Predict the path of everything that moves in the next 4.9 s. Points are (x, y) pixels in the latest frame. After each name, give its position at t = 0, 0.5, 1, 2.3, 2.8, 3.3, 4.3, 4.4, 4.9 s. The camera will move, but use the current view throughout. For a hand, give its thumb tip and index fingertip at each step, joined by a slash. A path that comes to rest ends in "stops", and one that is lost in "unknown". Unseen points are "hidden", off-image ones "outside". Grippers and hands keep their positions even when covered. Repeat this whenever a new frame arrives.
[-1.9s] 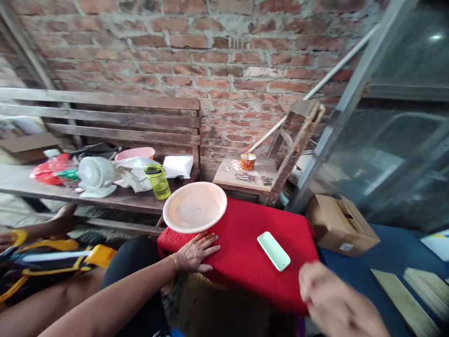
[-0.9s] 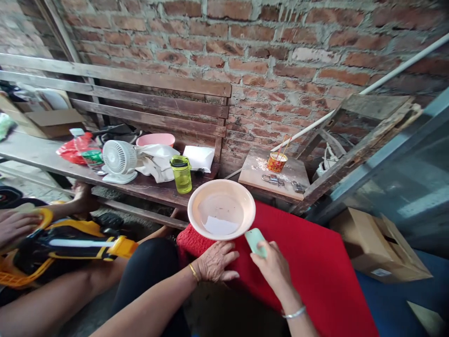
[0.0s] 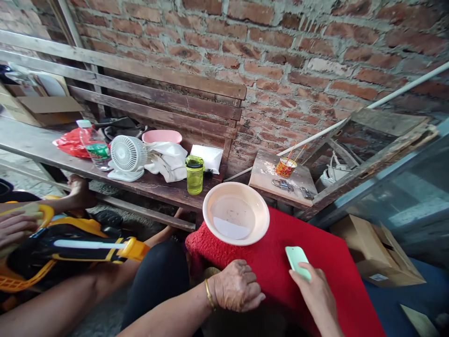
mint green scrub brush: (299, 264) (280, 247) (299, 250) (351, 263) (366, 272) (360, 261) (375, 305) (355, 303) (371, 319)
left hand: (264, 297)/(250, 293) (265, 296)/(252, 290) (258, 279)/(261, 260) (254, 270)/(262, 258) (251, 270)/(258, 258) stops
right hand: (289, 266)/(292, 264) (278, 255)/(280, 251) (298, 261)/(297, 254) (354, 258)/(345, 258) (371, 268)/(361, 266) (363, 259)/(357, 257) (378, 316)/(373, 307) (356, 315)/(350, 306) unknown

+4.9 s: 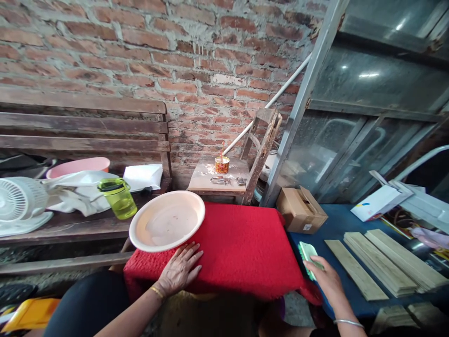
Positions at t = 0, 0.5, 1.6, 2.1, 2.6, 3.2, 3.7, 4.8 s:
mint green scrub brush: (292, 260) (304, 266) (264, 265) (282, 253) (266, 254) (264, 258) (262, 264) (225, 244)
left hand: (198, 265)/(202, 252) (199, 264)/(203, 252) (199, 264)/(203, 252) (203, 266)/(205, 252) (204, 264)/(205, 254) (196, 247)/(199, 253) (202, 262)/(202, 263) (203, 270)/(205, 264)

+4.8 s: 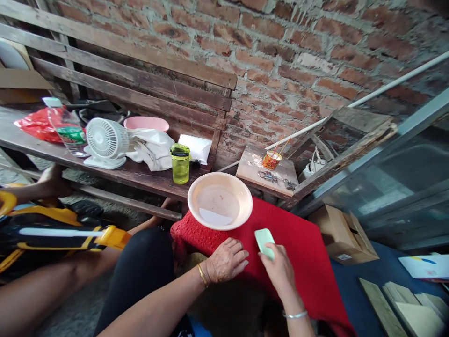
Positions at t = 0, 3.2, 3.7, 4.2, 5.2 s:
mint green scrub brush: (266, 244) (349, 271) (331, 261) (320, 240) (266, 212)
left hand: (247, 263)/(248, 257) (243, 257)/(247, 246) stops
right hand: (262, 253)/(263, 247) (346, 264)/(346, 268) (333, 255)/(329, 256) (315, 243)/(316, 242) (265, 220)/(264, 214)

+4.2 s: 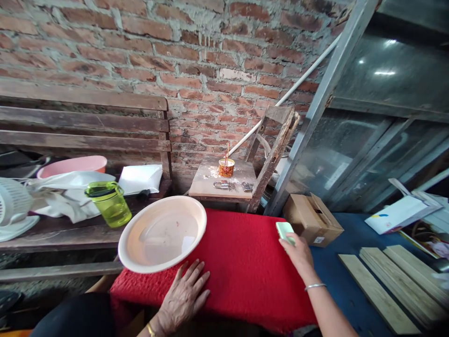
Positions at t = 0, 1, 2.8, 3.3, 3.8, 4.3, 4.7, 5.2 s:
mint green scrub brush: (286, 234) (229, 223) hidden (231, 238) (308, 257) (223, 265) (310, 269) (276, 272)
right hand: (282, 239)/(285, 237) (229, 233)/(228, 226) unknown

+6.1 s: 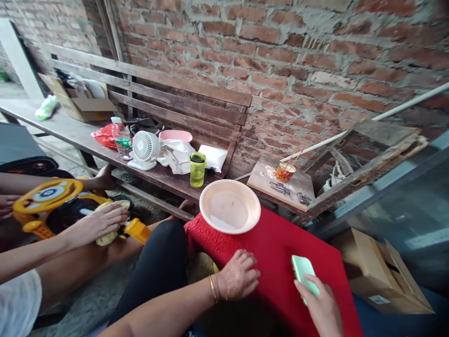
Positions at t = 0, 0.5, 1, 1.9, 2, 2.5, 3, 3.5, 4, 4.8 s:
mint green scrub brush: (305, 277) (286, 256) (261, 255) (253, 269) (269, 274) (261, 275) outside (280, 263) outside (372, 318)
left hand: (257, 284)/(258, 275) (267, 330)/(268, 316) outside/(270, 335) outside outside outside (263, 331)/(267, 324) (242, 253)/(245, 248) (240, 251)/(243, 246) (238, 251)/(242, 247)
right hand: (299, 279)/(301, 278) (277, 258)/(282, 257) (256, 263)/(258, 258) (255, 281)/(259, 274) (264, 284)/(268, 278) (261, 285)/(263, 278) (350, 335)/outside (281, 276)/(279, 266) outside (367, 317)/(366, 318)

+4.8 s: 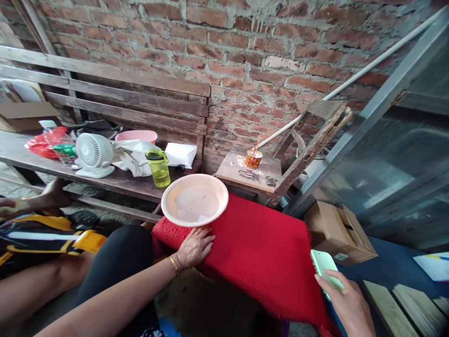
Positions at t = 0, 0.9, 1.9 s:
mint green scrub brush: (326, 272) (267, 233) hidden
left hand: (210, 242)/(215, 238) (217, 275)/(227, 245) (218, 272)/(227, 246)
right hand: (321, 273)/(323, 274) (261, 238)/(265, 236) unknown

